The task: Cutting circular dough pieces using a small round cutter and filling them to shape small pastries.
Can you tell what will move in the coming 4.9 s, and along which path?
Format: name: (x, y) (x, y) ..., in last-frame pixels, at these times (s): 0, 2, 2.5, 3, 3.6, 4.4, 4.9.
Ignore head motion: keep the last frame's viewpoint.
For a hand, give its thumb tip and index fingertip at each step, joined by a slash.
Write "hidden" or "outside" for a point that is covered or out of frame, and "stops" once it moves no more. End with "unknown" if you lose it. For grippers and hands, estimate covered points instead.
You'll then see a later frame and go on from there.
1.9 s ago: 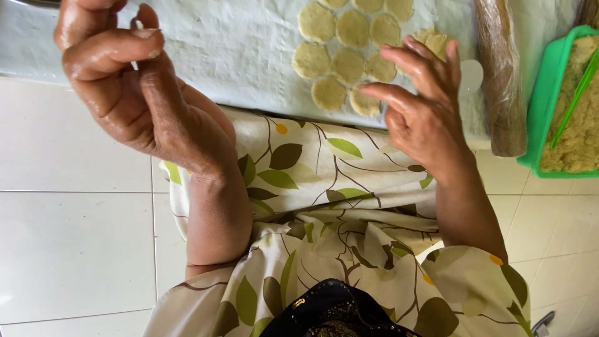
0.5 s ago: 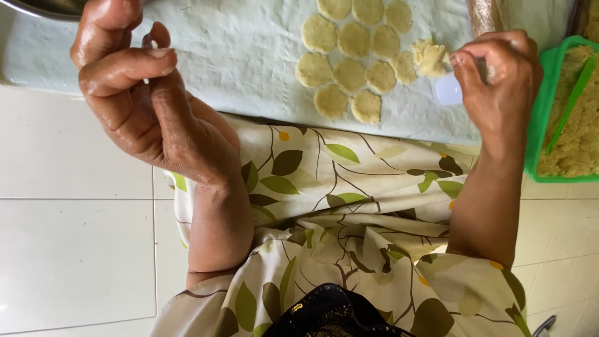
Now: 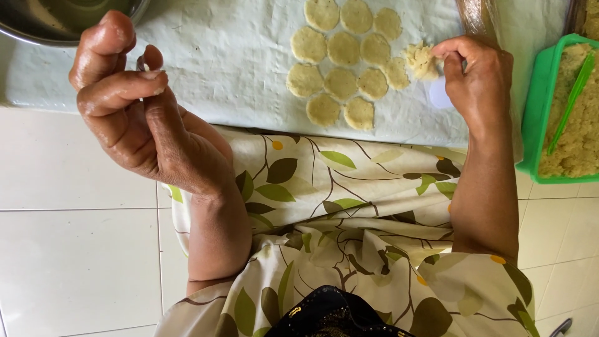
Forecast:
plastic-wrapped wooden rolling pin: (489, 61) hidden (504, 97) stops
left hand: (159, 83)/(159, 88) (157, 75)/(157, 84) (295, 103)/(311, 120) (227, 121)/(248, 139) (229, 95)/(247, 102) (328, 9)/(382, 10) (319, 11)/(372, 8)
right hand: (452, 56)/(436, 53) outside unknown

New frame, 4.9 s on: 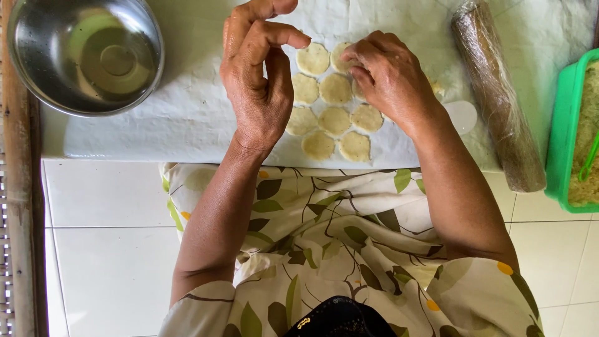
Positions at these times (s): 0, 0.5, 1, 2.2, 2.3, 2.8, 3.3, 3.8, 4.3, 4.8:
round dough piece: (343, 58) (343, 58) (343, 58) (342, 43) (344, 39) outside outside outside hidden hidden
left hand: (275, 54)/(307, 44) (270, 51)/(300, 48) (266, 51)/(292, 45) (263, 42)/(288, 33) (263, 44)/(286, 31) (286, 59)/(303, 38) (272, 52)/(284, 29) (274, 52)/(283, 27) (242, 22)/outside (164, 11)/outside
right hand: (355, 70)/(348, 59) (352, 57)/(345, 54) (345, 51)/(335, 42) (347, 54)/(345, 51) (351, 47)/(351, 39) outside outside outside outside (312, 26)/(318, 16)

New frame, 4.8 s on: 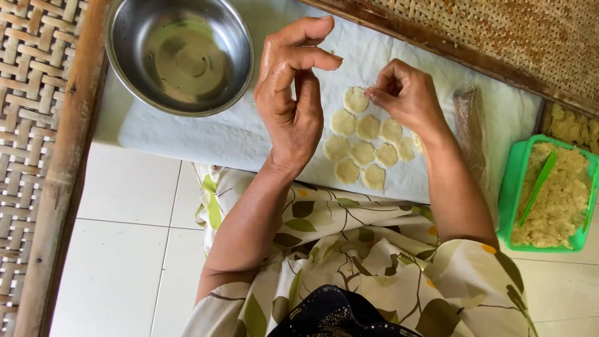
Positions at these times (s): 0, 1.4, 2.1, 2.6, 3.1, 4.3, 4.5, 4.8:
round dough piece: (356, 99) (351, 104) (359, 93) outside outside hidden hidden hidden
left hand: (314, 74)/(337, 67) (315, 86)/(339, 76) (322, 83)/(346, 74) (354, 115)/(381, 103) (351, 112)/(380, 102) (331, 73)/(353, 63) (319, 67)/(339, 57) (317, 68)/(338, 56)
right hand: (368, 95)/(377, 90) (351, 108)/(351, 104) (368, 98)/(362, 79) outside outside unknown

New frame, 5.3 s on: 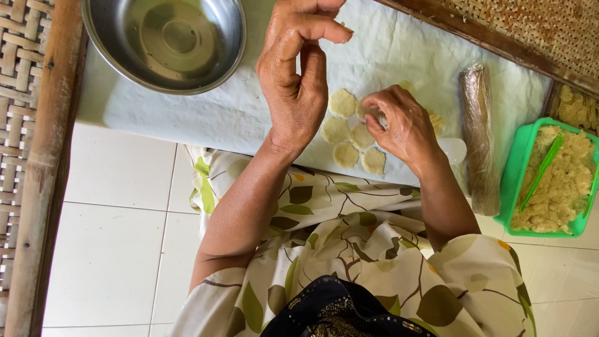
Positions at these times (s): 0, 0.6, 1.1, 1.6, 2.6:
round dough piece: (366, 110) (366, 110) (363, 111) (367, 110) (397, 53)
left hand: (322, 46)/(347, 39) (319, 53)/(345, 43) (319, 57)/(344, 46) (321, 55)/(347, 46) (330, 57)/(358, 48)
right hand: (370, 116)/(369, 105) (367, 117)/(364, 103) (366, 118)/(363, 101) (372, 116)/(370, 99) (415, 58)/(413, 14)

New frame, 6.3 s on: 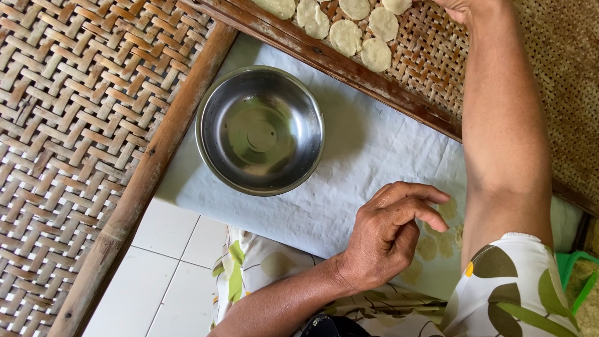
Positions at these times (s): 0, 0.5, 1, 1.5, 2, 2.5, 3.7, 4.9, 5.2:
round dough piece: (463, 237) (463, 237) (463, 237) (462, 242) (461, 247) (460, 244) (489, 58) hidden hidden
left hand: (406, 229)/(438, 230) (410, 226)/(439, 229) (399, 214)/(428, 226) (395, 230)/(430, 243) (398, 229)/(428, 242) (394, 228)/(424, 240) (399, 229)/(433, 234) (396, 227)/(433, 230) (398, 227)/(433, 229)

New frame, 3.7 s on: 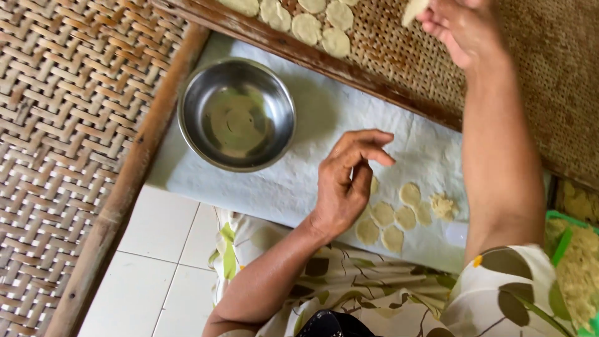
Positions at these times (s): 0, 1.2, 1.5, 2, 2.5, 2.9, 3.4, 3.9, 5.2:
round dough piece: (423, 213) (423, 213) (423, 213) (423, 213) (423, 213) (423, 213) (423, 212) (441, 208) hidden
right hand: outside (334, 17)/(334, 16) (337, 25)/(339, 24) unknown

